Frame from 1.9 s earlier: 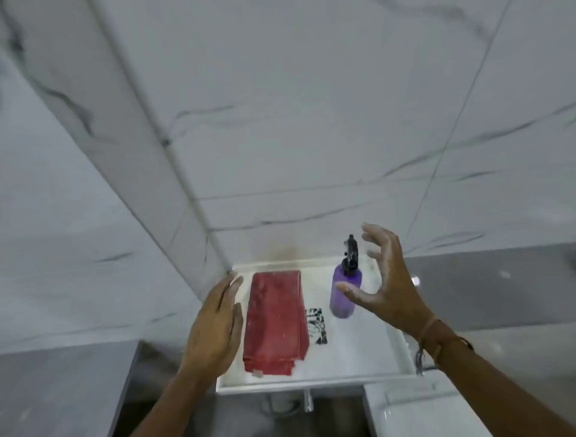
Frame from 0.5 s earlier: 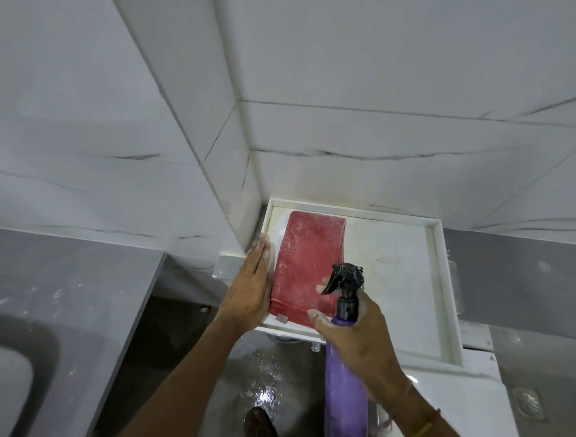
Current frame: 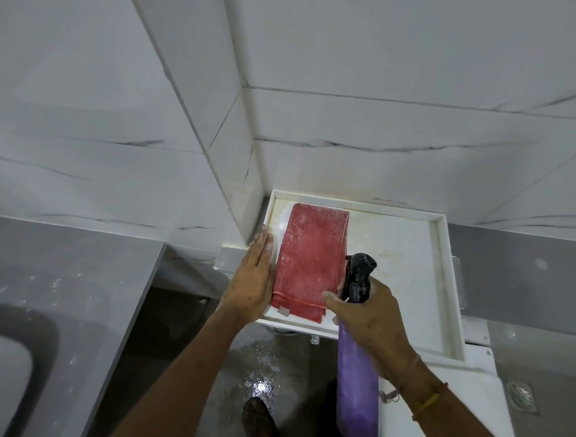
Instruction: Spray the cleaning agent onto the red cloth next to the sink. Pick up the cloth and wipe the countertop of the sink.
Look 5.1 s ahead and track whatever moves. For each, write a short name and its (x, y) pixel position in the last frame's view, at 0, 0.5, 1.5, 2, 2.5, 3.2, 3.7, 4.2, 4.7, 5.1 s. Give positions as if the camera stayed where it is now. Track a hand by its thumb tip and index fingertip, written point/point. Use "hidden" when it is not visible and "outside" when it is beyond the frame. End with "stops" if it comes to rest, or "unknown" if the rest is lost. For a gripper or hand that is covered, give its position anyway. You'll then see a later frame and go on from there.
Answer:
red cloth: (311, 261) (311, 261) (311, 261) (311, 261) (311, 261) (317, 261) (339, 239) (95, 288) (20, 279) (81, 286)
purple spray bottle: (357, 356) (368, 357) (382, 355) (386, 349) (420, 264) (434, 238) (440, 242) hidden hidden hidden
left hand: (280, 266)/(271, 233) (283, 268)/(271, 232) (281, 267)/(270, 232) (281, 268)/(271, 232) (291, 244)/(280, 228) (315, 228)/(296, 240) (342, 242)/(335, 202) outside outside outside
right hand: (323, 290)/(333, 288) (327, 287)/(341, 293) (342, 282)/(357, 291) (346, 277)/(359, 286) (399, 214)/(437, 185) (421, 213)/(464, 193) (350, 246)/(385, 212) (103, 235)/(108, 222) outside/(8, 225) (50, 309)/(46, 274)

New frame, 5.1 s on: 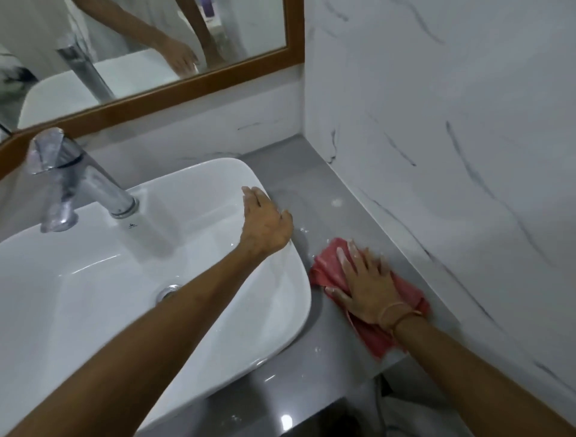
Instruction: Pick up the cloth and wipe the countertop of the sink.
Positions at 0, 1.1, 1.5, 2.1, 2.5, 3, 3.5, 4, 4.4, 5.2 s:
red cloth: (367, 296) (340, 258) (334, 212) (341, 239) (384, 314) outside (268, 413) outside outside outside
left hand: (285, 209)/(253, 187) (280, 204)/(254, 180) (278, 205)/(254, 180) (277, 205)/(252, 182) (278, 203)/(253, 185) (282, 368)/(290, 337) (329, 413)/(297, 358) (264, 425)/(260, 378) outside/(247, 394) outside
right hand: (329, 286)/(341, 250) (294, 264)/(284, 238) (312, 205)/(311, 183) (309, 239)/(302, 213) (352, 316)/(353, 279) (331, 354)/(357, 306) (255, 326)/(260, 284) (220, 354)/(220, 318) (184, 376)/(188, 339) outside/(51, 412)

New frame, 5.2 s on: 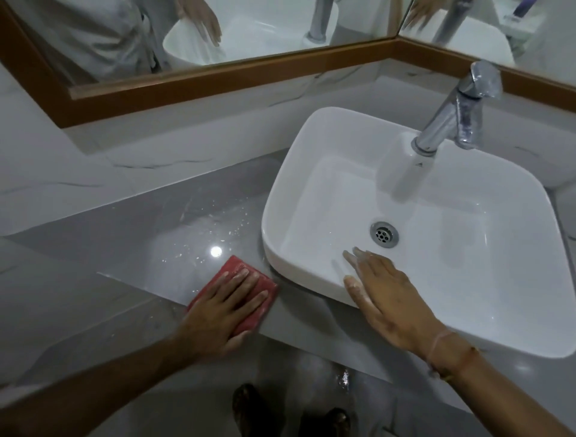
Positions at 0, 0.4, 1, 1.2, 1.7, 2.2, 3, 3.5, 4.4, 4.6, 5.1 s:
red cloth: (236, 294) (210, 287) (177, 243) (211, 247) (221, 237) (159, 249) (169, 266) (169, 267) (229, 265) (223, 263) (216, 262)
left hand: (252, 327)/(259, 291) (221, 311)/(224, 281) (186, 213)/(178, 197) (234, 226)/(235, 202) (248, 211)/(239, 189) (160, 219)/(150, 200) (165, 238)/(163, 219) (174, 242)/(177, 224) (240, 239)/(237, 218) (211, 224)/(199, 215) (234, 224)/(222, 229)
right hand: (349, 278)/(343, 249) (244, 250)/(252, 202) (240, 250)/(254, 200) (242, 249)/(255, 201) (239, 247)/(252, 201) (239, 247)/(252, 202) (238, 247)/(251, 205) (238, 244)/(250, 206) (242, 241)/(253, 208) (247, 305)/(244, 275) (216, 280)/(236, 275)

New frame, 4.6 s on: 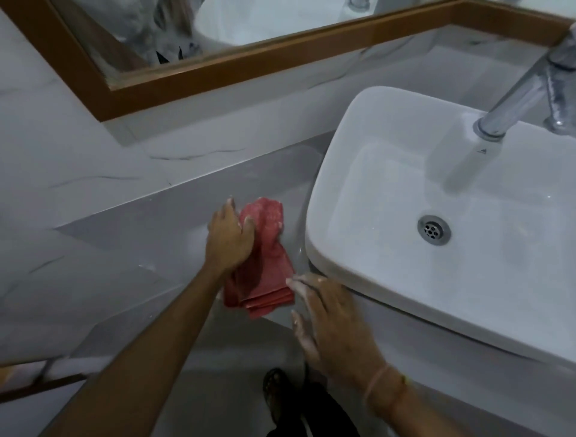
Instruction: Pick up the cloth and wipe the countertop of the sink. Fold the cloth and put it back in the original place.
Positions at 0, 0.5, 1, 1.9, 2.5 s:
red cloth: (260, 258) (254, 258) (282, 279) outside outside
left hand: (248, 218)/(235, 208) (271, 217)/(260, 223) (288, 227)/(286, 207) unknown
right hand: (292, 308)/(288, 276) (256, 277)/(274, 271) (287, 312)/(302, 298) outside outside

